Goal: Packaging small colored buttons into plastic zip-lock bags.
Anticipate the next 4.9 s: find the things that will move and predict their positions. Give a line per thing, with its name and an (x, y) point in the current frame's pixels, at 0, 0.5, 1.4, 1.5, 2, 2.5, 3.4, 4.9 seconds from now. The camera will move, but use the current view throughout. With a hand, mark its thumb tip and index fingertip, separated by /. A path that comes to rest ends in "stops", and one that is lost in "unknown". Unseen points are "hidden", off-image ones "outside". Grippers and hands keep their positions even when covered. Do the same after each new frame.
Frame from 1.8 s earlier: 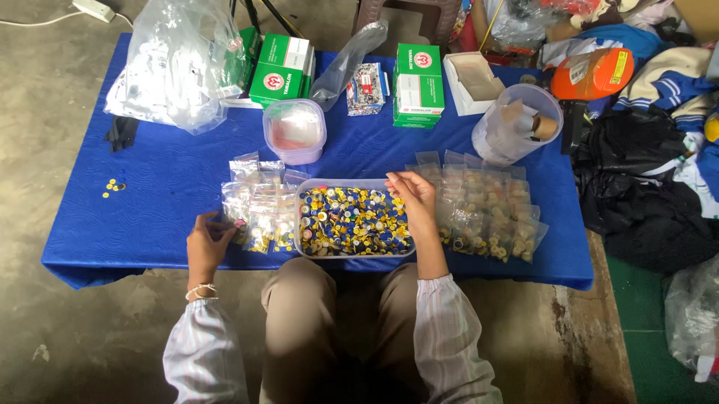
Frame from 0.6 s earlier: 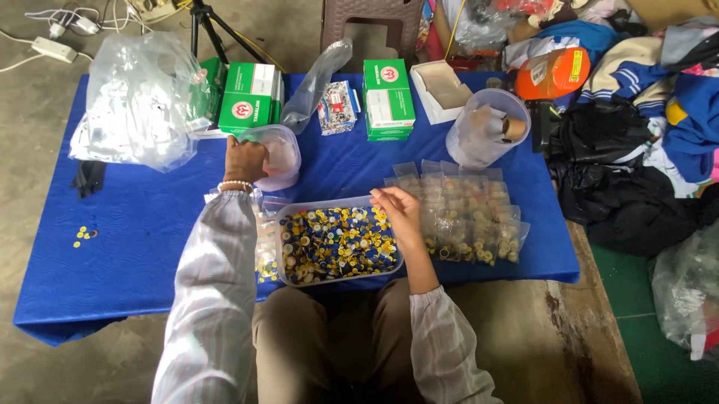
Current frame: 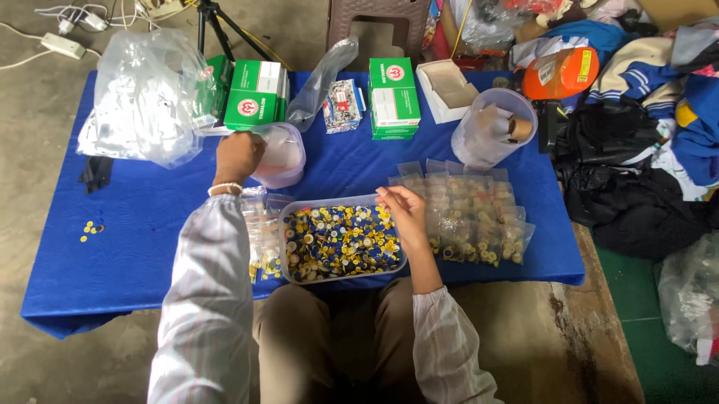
small clear zip-lock bag: hidden (271, 161) (340, 198) (337, 203) (341, 212) (344, 214) (339, 205) (338, 215)
left hand: (260, 145)/(262, 149) (287, 158)/(291, 157) (341, 217)/(340, 217) (343, 222)/(342, 221) (342, 220)/(341, 222) (344, 223)/(343, 224) (346, 224)/(343, 224) (331, 226)/(336, 210)
right hand: (379, 191)/(379, 190) (369, 195)/(369, 194) (346, 212)/(348, 207) (347, 211)/(347, 203) (348, 215)/(342, 211) (350, 215)/(344, 213) (356, 211)/(355, 207) (345, 223)/(348, 211)

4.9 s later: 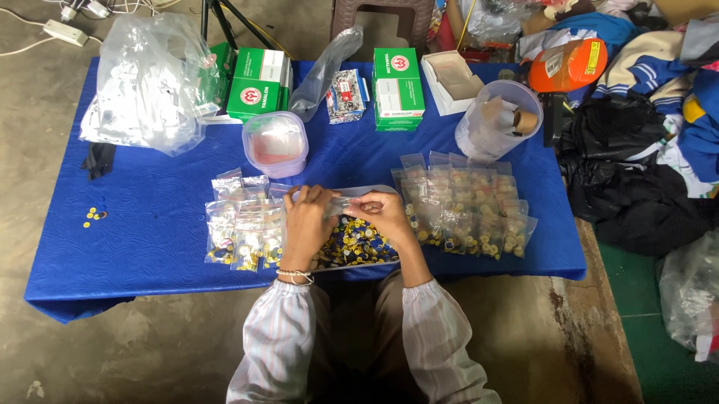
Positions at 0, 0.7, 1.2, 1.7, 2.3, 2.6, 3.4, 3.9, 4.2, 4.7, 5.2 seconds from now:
small clear zip-lock bag: (340, 205) (351, 207) (321, 192) (289, 195) (319, 212) (336, 210) (333, 201) (314, 194) (315, 195) (338, 210) (341, 207)
small green button: hidden hidden hidden hidden (353, 220) (358, 199) hidden hidden hidden hidden hidden
small yellow button: hidden hidden hidden hidden hidden hidden hidden hidden (350, 231) (353, 206) (349, 208)
left hand: (333, 216)/(339, 200) (356, 217)/(357, 205) (330, 202)/(320, 193) (308, 191)/(289, 179) (325, 223)/(321, 204) (341, 223)/(337, 202) (338, 210)/(334, 193) (327, 200)/(314, 178) (327, 202)/(316, 183) (342, 223)/(341, 200) (343, 222)/(340, 200)
right hand: (347, 213)/(350, 202) (346, 211)/(356, 204) (362, 199)/(369, 194) (339, 223)/(336, 215) (350, 226)/(346, 218) (350, 205)/(351, 191) (359, 196)/(357, 188) (349, 243)/(346, 240) (346, 235)/(343, 227) (350, 204)/(354, 190) (354, 205)/(350, 191)

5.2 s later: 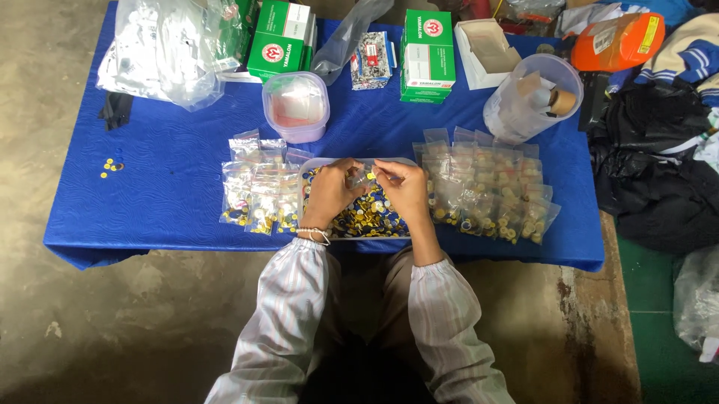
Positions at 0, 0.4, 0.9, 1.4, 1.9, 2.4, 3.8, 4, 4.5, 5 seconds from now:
small clear zip-lock bag: (362, 175) (360, 175) (362, 174) (376, 173) (383, 163) (381, 163) (359, 168) (347, 162) (343, 159) (350, 176)
left hand: (363, 191)/(361, 168) (362, 192)/(362, 170) (365, 191)/(361, 168) (373, 176)/(378, 174) (367, 180)/(367, 175) (374, 182)/(362, 155) (364, 174)/(359, 165) (355, 168)/(347, 159) (354, 163)/(344, 150) (352, 184)/(354, 164)
right hand: (376, 174)/(373, 159) (371, 172)/(369, 162) (378, 170)/(369, 159) (385, 164)/(383, 165) (399, 160)/(397, 160) (388, 165)/(388, 161) (377, 168)/(376, 162) (376, 196)/(372, 196) (354, 219)/(352, 208) (371, 203)/(368, 192)

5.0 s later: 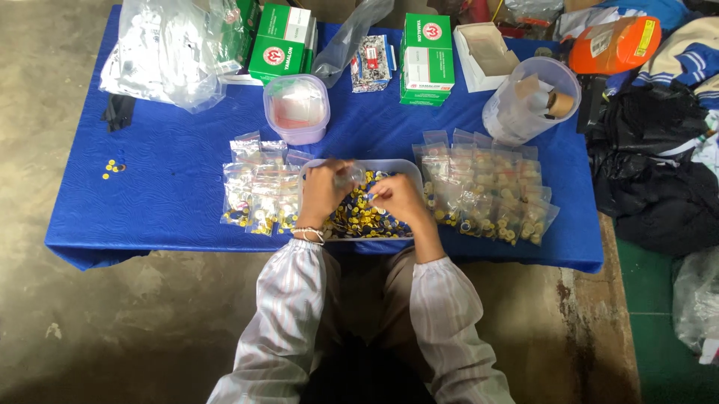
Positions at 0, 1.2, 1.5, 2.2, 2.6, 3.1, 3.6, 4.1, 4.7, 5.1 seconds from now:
small clear zip-lock bag: (349, 176) (369, 168) (376, 166) (376, 161) (358, 173) stops
left hand: (352, 184)/(354, 164) (375, 182)/(371, 163) (373, 184)/(370, 181) (376, 187)/(363, 152) (368, 178)/(364, 157) (366, 177)/(363, 165) (365, 183)/(364, 160) (362, 186)/(361, 162) (361, 191)/(365, 166) (363, 186)/(362, 159)
right hand: (370, 204)/(368, 192) (376, 173)/(370, 170) (391, 158)/(384, 163) (386, 165)/(382, 164) (373, 173)/(366, 168) (389, 166)/(386, 159) (367, 212)/(367, 204) (377, 194)/(378, 183) (370, 177)/(371, 163) (384, 193)/(380, 192)

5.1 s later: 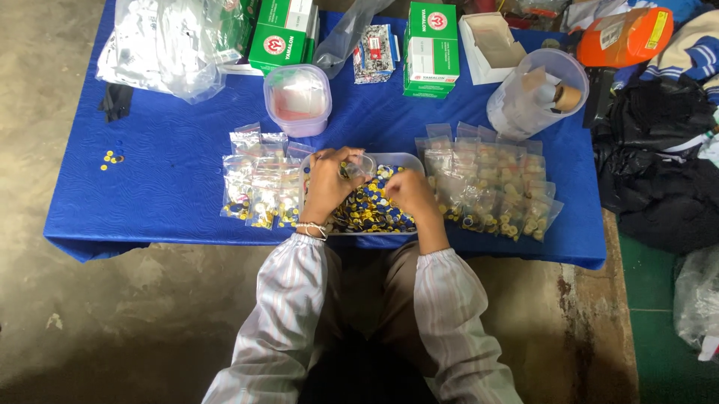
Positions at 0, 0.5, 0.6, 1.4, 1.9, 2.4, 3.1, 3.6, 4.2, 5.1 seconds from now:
small clear zip-lock bag: (357, 167) (356, 168) (355, 167) (361, 174) (376, 165) (385, 170) (374, 169) (375, 173) (380, 169) (283, 159)
left hand: (364, 181)/(363, 154) (363, 181)/(361, 154) (362, 179)/(360, 153) (364, 189)/(365, 161) (380, 184)/(378, 169) (383, 197)/(380, 190) (368, 165)/(373, 164) (369, 170)/(377, 167) (368, 171)/(375, 169) (276, 174)/(277, 168)
right hand: (385, 188)/(381, 186) (368, 200)/(370, 203) (366, 200)/(369, 198) (376, 172)/(373, 162) (386, 166)/(384, 162) (396, 152)/(406, 139) (381, 164)/(382, 156) (377, 167)/(379, 168) (392, 156)/(384, 155) (391, 168)/(389, 162)

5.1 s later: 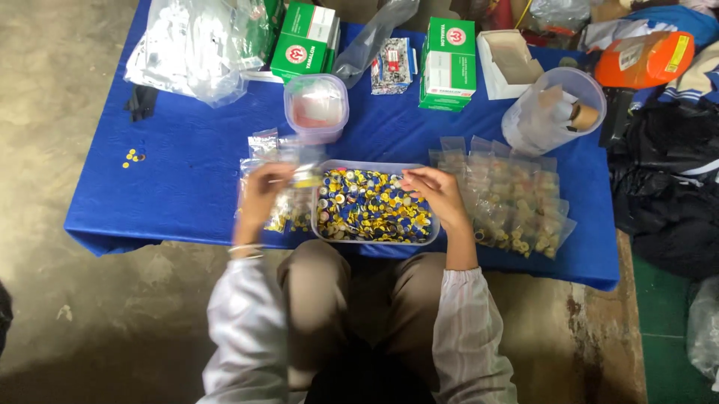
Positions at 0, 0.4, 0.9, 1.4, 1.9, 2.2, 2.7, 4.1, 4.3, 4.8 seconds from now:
small clear zip-lock bag: (301, 164) (243, 209) hidden hidden hidden hidden (252, 206) stops
small clear zip-lock bag: hidden hidden hidden hidden (308, 102) (325, 93) (377, 164) (388, 169) (382, 163) (376, 161)
left hand: (291, 178)/(293, 171) (240, 217)/(237, 210) (281, 118)/(277, 111) (306, 122)/(304, 108) (301, 97)/(305, 98) (335, 105)/(336, 112) (385, 191)/(381, 192) (385, 180)/(378, 181) stops
right hand: (405, 177)/(403, 171) (406, 178)/(405, 169) (402, 189)/(403, 180) (407, 182)/(410, 171) (411, 181)/(412, 171) (408, 175)/(407, 165) (383, 184)/(385, 178) (390, 176)/(402, 166) (393, 175)/(408, 166) (401, 174)/(389, 169)

